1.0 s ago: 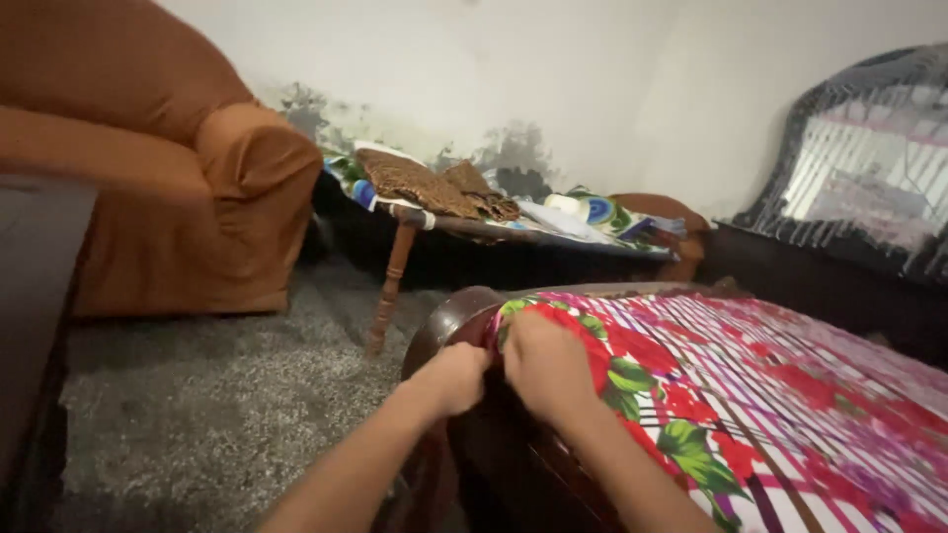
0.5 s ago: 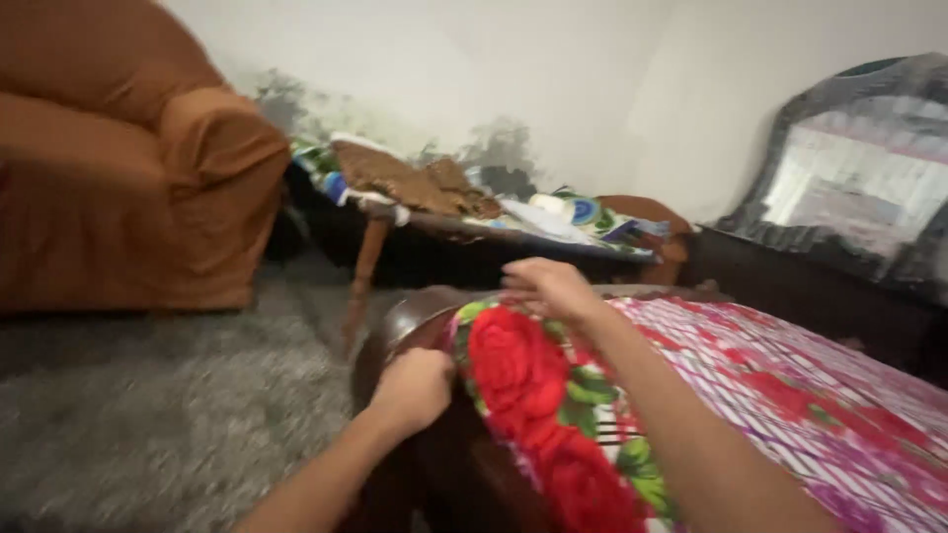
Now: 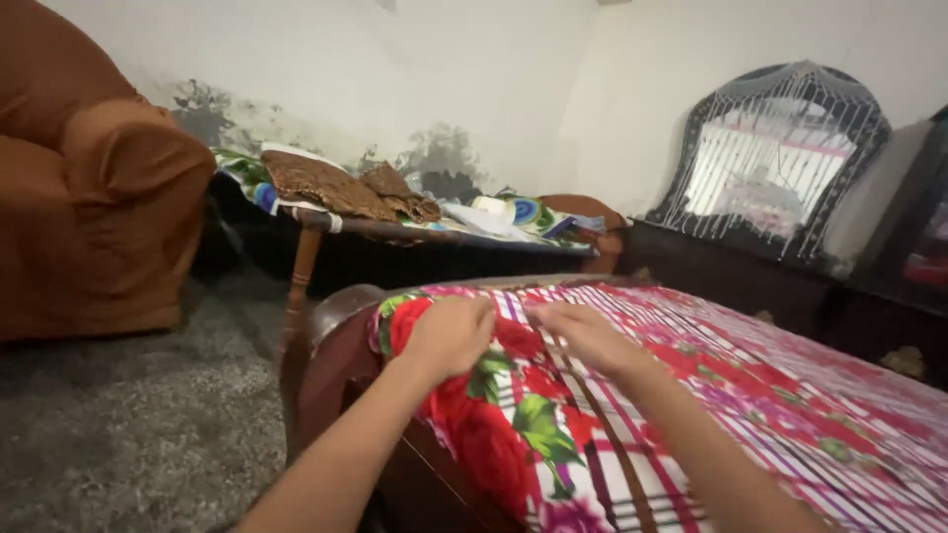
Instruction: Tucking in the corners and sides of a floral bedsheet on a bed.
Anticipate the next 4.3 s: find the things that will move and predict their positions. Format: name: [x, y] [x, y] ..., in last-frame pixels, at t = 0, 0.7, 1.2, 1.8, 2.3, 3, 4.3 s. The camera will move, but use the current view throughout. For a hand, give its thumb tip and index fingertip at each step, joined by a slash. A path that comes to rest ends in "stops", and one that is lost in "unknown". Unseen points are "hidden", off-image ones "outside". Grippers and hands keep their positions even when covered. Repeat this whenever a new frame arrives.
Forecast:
floral plaid bedsheet: [704, 382] [836, 452] [923, 503] outside outside outside outside
left hand: [480, 301]/[484, 297] [663, 423]/[633, 388] [824, 500]/[772, 451] outside/[933, 519] outside outside outside
right hand: [543, 311]/[529, 313] [854, 520]/[876, 507] outside outside outside outside unknown

